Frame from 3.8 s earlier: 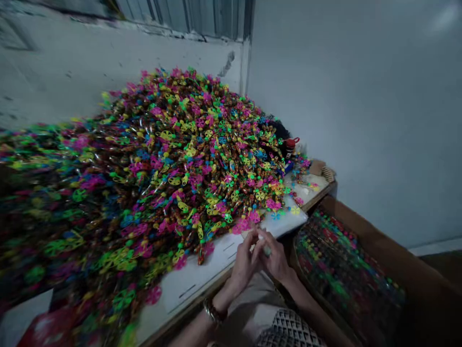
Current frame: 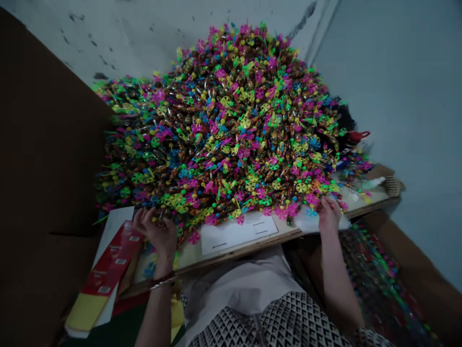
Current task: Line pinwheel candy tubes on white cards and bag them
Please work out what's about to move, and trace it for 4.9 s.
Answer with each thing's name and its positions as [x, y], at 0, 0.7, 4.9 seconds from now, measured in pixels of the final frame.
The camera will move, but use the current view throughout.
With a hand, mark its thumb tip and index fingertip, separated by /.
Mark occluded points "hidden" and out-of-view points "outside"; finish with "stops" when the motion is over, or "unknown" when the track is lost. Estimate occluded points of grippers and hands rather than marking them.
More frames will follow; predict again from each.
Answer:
left hand: [177, 215]/[161, 206] [253, 237]/[253, 222] [254, 242]/[250, 221]
right hand: [322, 200]/[324, 198] [327, 142]/[335, 137] unknown

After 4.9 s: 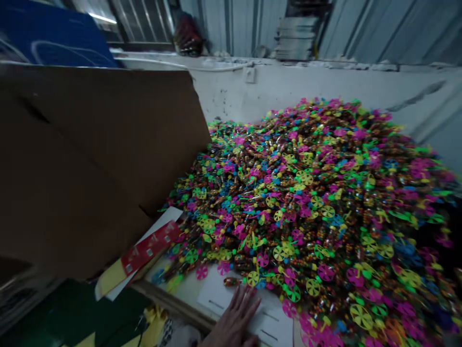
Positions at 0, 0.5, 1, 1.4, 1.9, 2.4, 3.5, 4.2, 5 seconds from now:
black spiky plastic holder strip: hidden hidden hidden outside [358, 270] [235, 324] [230, 299] [231, 298] [224, 301]
left hand: [253, 337]/[260, 302] [251, 338]/[258, 302] [251, 326]/[259, 302] [249, 334]/[257, 308] [248, 254]/[254, 240] [234, 265]/[235, 252] [214, 263]/[211, 265] [233, 303]/[231, 301] [232, 309]/[235, 309]

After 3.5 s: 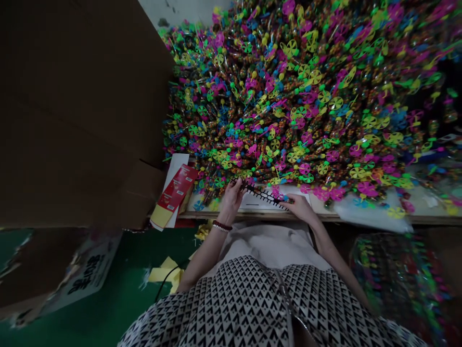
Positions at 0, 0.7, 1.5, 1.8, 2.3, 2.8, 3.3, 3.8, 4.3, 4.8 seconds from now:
black spiky plastic holder strip: [264, 196] [263, 198] [257, 202] stops
pinwheel candy tube: hidden hidden [288, 194] [288, 193] [292, 201] [294, 201] hidden hidden hidden [296, 203]
pinwheel candy tube: hidden hidden hidden hidden hidden hidden [289, 194] [286, 196] [286, 195] [290, 203]
left hand: [242, 179]/[239, 181] [265, 199]/[263, 200] [266, 203]/[267, 203] [266, 203]/[267, 203] [265, 202]/[267, 203] [266, 200]/[268, 202] stops
right hand: [282, 201]/[284, 202] [303, 196]/[304, 192] [291, 200]/[289, 189] [291, 199]/[289, 187] [325, 196]/[318, 183] [338, 176]/[327, 175] [289, 203]/[286, 192] [289, 208]/[284, 195] [287, 209]/[283, 196] [355, 184]/[345, 178]

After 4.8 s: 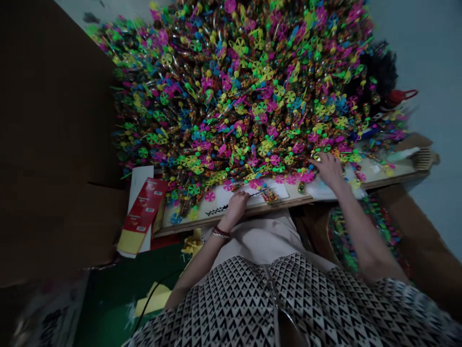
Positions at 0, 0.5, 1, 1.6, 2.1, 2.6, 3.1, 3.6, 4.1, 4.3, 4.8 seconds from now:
black spiky plastic holder strip: [238, 202] [239, 201] [238, 202] [239, 201] [242, 201] [244, 201] [249, 199] [250, 199] [249, 199] [248, 201] [241, 203]
pinwheel candy tube: [273, 195] [272, 194] [273, 193] [274, 193] [275, 192] [277, 190] [280, 190] [281, 189] [281, 191] [282, 192] [271, 194]
pinwheel candy tube: [268, 196] [267, 195] [268, 195] [269, 195] [270, 193] [273, 193] [276, 192] [277, 191] [277, 192] [277, 193] [266, 196]
pinwheel candy tube: [318, 160] [288, 168] [261, 191] [261, 198] [263, 198] [266, 197] [269, 196] [269, 196] [270, 198] [269, 199] [259, 201]
pinwheel candy tube: hidden hidden hidden [300, 177] [273, 174] [258, 192] [264, 198] [265, 199] [265, 200] [265, 201] [254, 204]
pinwheel candy tube: hidden hidden hidden hidden hidden hidden hidden [293, 159] [314, 157] [314, 150] hidden
left hand: [247, 198]/[247, 200] [247, 199]/[249, 200] [248, 200]/[249, 201] [249, 198]/[249, 199] [251, 198]/[251, 201] [247, 201]/[246, 203] [250, 200]/[249, 204] [250, 200]/[248, 203] [249, 201]/[248, 204] [248, 203]/[246, 205] [239, 206]/[239, 208]
right hand: [318, 167]/[310, 163] [291, 174]/[290, 164] [257, 198]/[255, 195] [298, 175]/[291, 171] [276, 181]/[275, 174] [254, 199]/[252, 190] [294, 171]/[292, 166] [293, 173]/[292, 162] [310, 154]/[316, 148] [319, 147]/[322, 148] [316, 163]/[313, 163]

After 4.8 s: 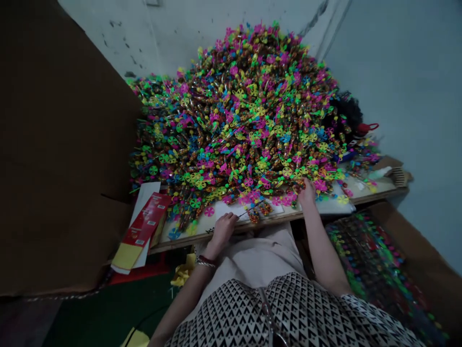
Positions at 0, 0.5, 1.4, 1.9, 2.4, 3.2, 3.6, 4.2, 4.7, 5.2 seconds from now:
black spiky plastic holder strip: [240, 216] [248, 210] [246, 208] [247, 213] [248, 215] [248, 209] [247, 213] [237, 210] stops
pinwheel candy tube: [267, 207] [277, 206] [273, 203] hidden hidden [277, 210] [276, 211] [268, 210] stops
pinwheel candy tube: [263, 209] [273, 208] [269, 205] hidden hidden [272, 212] [272, 212] [263, 211] stops
pinwheel candy tube: [256, 214] [266, 211] [264, 207] hidden hidden [267, 212] [267, 213] [258, 212] stops
pinwheel candy tube: [252, 217] [261, 212] [258, 209] hidden hidden [262, 213] [263, 214] [253, 214] stops
pinwheel candy tube: hidden hidden hidden hidden hidden [225, 106] [242, 132] hidden hidden hidden
left hand: [237, 219]/[237, 221] [246, 210]/[245, 214] [242, 210]/[246, 213] [243, 218]/[246, 217] [247, 219]/[249, 217] [243, 212]/[245, 212] [242, 216]/[243, 215] [235, 211]/[234, 215] stops
right hand: [305, 178]/[303, 179] [312, 155]/[311, 152] [242, 52]/[244, 51] [255, 193]/[245, 183] [242, 195]/[231, 190] [233, 93]/[221, 85] [245, 135]/[241, 127] [272, 189]/[274, 178] [276, 170]/[274, 167] [271, 198]/[265, 192]

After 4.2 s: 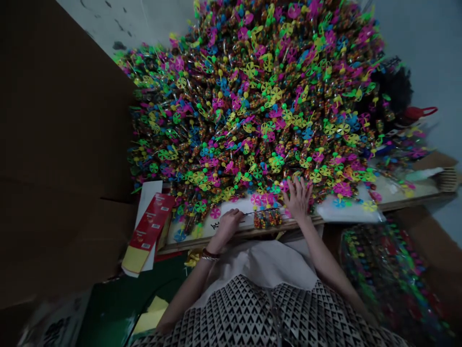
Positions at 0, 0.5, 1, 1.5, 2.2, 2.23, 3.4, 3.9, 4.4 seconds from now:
pinwheel candy tube: hidden hidden hidden hidden hidden hidden [268, 183] [282, 163] [239, 187]
left hand: [242, 217]/[241, 220] [242, 216]/[241, 218] [244, 218]/[243, 219] [246, 226]/[247, 226] [250, 221]/[248, 222] stops
right hand: [285, 193]/[287, 181] [291, 172]/[288, 167] [283, 203]/[277, 195] [267, 195]/[265, 196] [256, 186]/[250, 175] [255, 187]/[251, 174] [267, 186]/[267, 177] [278, 165]/[276, 162] [241, 191]/[236, 188]

